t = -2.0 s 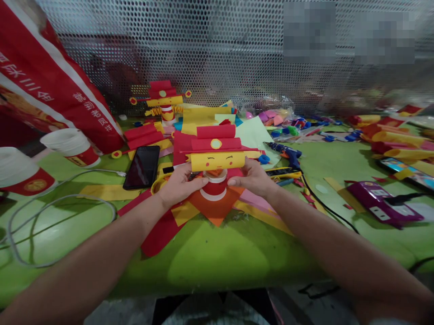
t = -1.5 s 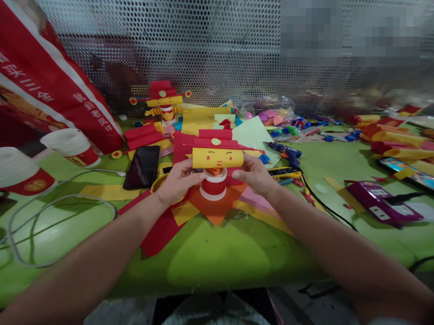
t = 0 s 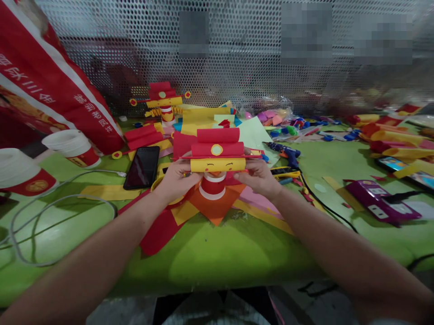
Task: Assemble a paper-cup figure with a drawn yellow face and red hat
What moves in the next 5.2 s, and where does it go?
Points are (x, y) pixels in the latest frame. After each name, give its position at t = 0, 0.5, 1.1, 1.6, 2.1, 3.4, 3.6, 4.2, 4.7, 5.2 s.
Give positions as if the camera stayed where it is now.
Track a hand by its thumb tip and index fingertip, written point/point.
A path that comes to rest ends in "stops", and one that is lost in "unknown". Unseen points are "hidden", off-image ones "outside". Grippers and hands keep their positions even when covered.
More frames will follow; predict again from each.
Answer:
left hand: (207, 176)/(213, 176) (204, 179)/(211, 178) (203, 183)/(217, 172) (206, 183)/(217, 174) (203, 183)/(217, 176) (218, 189)/(220, 173) (218, 188)/(219, 174) (217, 187)/(218, 174) (214, 183)/(212, 169) (210, 176)/(210, 166)
right hand: (232, 176)/(223, 173) (226, 181)/(217, 170) (224, 184)/(214, 168) (230, 176)/(224, 167) (248, 141)/(239, 126) (209, 152)/(201, 146) (206, 155)/(200, 151) (247, 185)/(237, 185) (236, 195)/(232, 199) (295, 149)/(281, 147)

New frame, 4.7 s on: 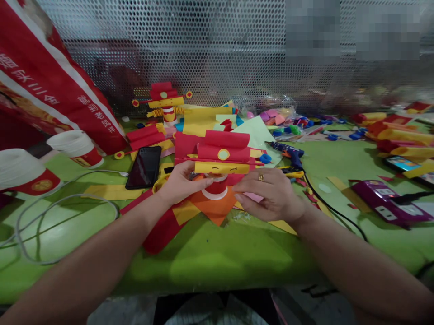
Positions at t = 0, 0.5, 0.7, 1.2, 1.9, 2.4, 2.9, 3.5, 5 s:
left hand: (216, 183)/(213, 169) (211, 176)/(211, 166) (210, 169)/(213, 167) (209, 170)/(212, 172) (215, 179)/(217, 170) (217, 179)/(217, 170) (217, 180)/(218, 173) (215, 180)/(215, 169) (214, 198)/(208, 172)
right hand: (238, 195)/(233, 199) (298, 148)/(284, 146) (291, 141)/(281, 152) (282, 137)/(268, 155) (238, 177)/(233, 174) (232, 174)/(228, 178) (233, 175)/(230, 179) (239, 174)/(235, 171) (221, 198)/(213, 165)

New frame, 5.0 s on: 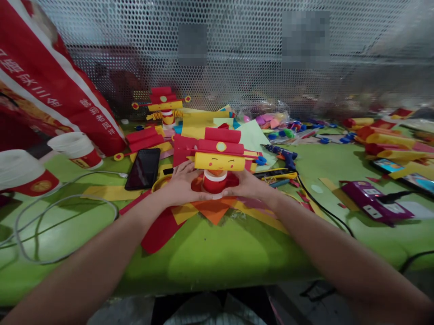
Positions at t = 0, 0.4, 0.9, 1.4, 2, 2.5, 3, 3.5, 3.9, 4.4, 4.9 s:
left hand: (212, 199)/(206, 173) (215, 199)/(208, 172) (213, 198)/(206, 172) (206, 174)/(195, 160) (213, 180)/(213, 172) (213, 179)/(217, 171) (212, 175)/(216, 169) (213, 174)/(218, 171) (214, 178)/(218, 172) (213, 176)/(217, 169) (217, 175)/(217, 167)

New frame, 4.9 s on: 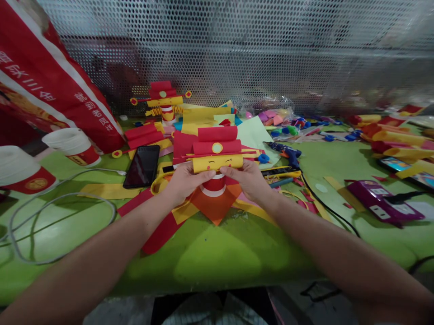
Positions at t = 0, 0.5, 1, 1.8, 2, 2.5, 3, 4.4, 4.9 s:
left hand: (218, 174)/(218, 165) (219, 170)/(218, 163) (219, 171)/(217, 163) (215, 177)/(214, 168) (214, 176)/(213, 163) (211, 174)/(212, 165) (203, 173)/(195, 163) (204, 174)/(206, 171) (205, 175)/(195, 161)
right hand: (221, 170)/(219, 163) (218, 171)/(220, 161) (216, 169)/(220, 159) (226, 172)/(220, 164) (228, 173)/(221, 162) (230, 174)/(224, 162) (241, 160)/(238, 158) (236, 167)/(236, 160) (247, 158)/(248, 154)

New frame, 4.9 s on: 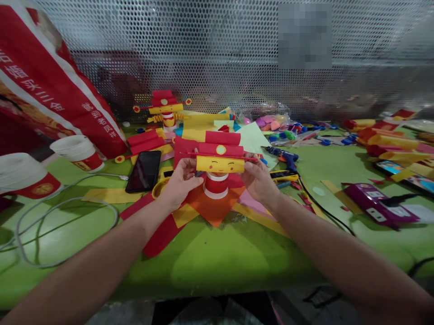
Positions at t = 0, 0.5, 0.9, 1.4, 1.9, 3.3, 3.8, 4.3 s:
paper-cup figure with yellow face and red hat: (220, 165) (220, 164) (219, 164) (218, 167) (208, 163) (180, 118) (181, 125) (183, 124)
left hand: (205, 180)/(196, 166) (209, 182)/(196, 156) (213, 190)/(208, 164) (217, 197)/(212, 176) (212, 184)/(207, 170) (189, 139)/(184, 128) (189, 144)/(185, 133) (188, 144)/(186, 135)
right hand: (245, 163)/(246, 159) (246, 168)/(232, 152) (233, 183)/(223, 163) (214, 196)/(212, 169) (218, 193)/(217, 165) (219, 185)/(218, 169) (218, 187)/(216, 172) (218, 188)/(215, 173)

